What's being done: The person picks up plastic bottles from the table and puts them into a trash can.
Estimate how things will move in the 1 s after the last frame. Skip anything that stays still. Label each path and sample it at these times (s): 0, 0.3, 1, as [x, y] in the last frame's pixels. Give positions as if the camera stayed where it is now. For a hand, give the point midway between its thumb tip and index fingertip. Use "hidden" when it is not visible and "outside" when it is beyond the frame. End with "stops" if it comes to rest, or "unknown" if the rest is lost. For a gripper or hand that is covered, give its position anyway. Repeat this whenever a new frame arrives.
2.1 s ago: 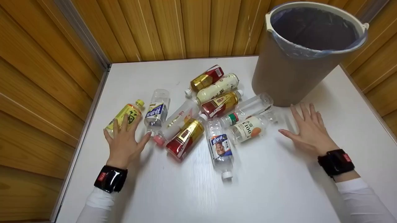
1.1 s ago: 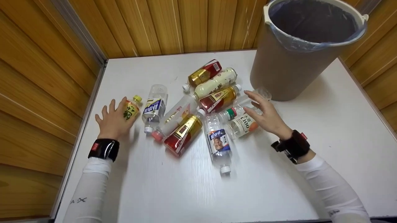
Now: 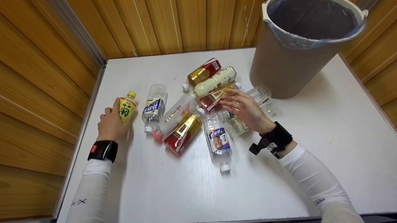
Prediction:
yellow-label bottle with yellow cap: [125, 111] [125, 101] [193, 87]
left hand: [128, 109] [127, 99] [193, 86]
right hand: [232, 95] [231, 95] [223, 93]

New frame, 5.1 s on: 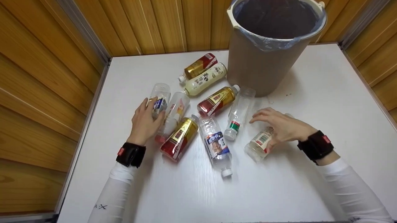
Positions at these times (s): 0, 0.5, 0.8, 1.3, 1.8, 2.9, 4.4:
clear C100 bottle with white and orange label: [265, 141] [269, 138] [265, 136] [244, 114] [223, 105] [217, 97] [282, 6]
left hand: [163, 106] [165, 107] [166, 107] [189, 98] [212, 89] [197, 83] [194, 98]
right hand: [260, 138] [267, 141] [263, 136] [246, 116] [226, 108] [230, 107] [283, 3]

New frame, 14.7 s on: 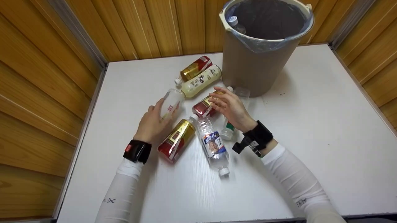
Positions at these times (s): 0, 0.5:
frosted bottle with pink cap: [168, 110] [184, 93]
left hand: [171, 109] [187, 94]

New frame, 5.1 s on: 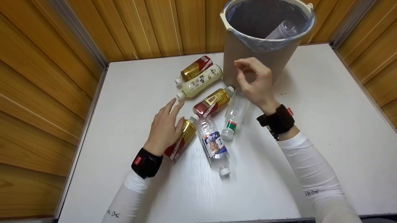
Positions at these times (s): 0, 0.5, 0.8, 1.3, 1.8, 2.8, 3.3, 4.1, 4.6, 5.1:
red and gold bottle with white cap: [181, 139] [181, 139] [181, 139] [181, 137] [172, 136] [168, 135] [166, 127] [193, 102] [203, 100] [210, 105]
left hand: [186, 112] [186, 119] [189, 127] [191, 131] [183, 133] [176, 132] [175, 123] [194, 94] [202, 92] [201, 99]
right hand: [241, 68] [232, 89] [225, 96] [222, 101] [222, 103] [220, 104] [222, 104] [218, 101] stops

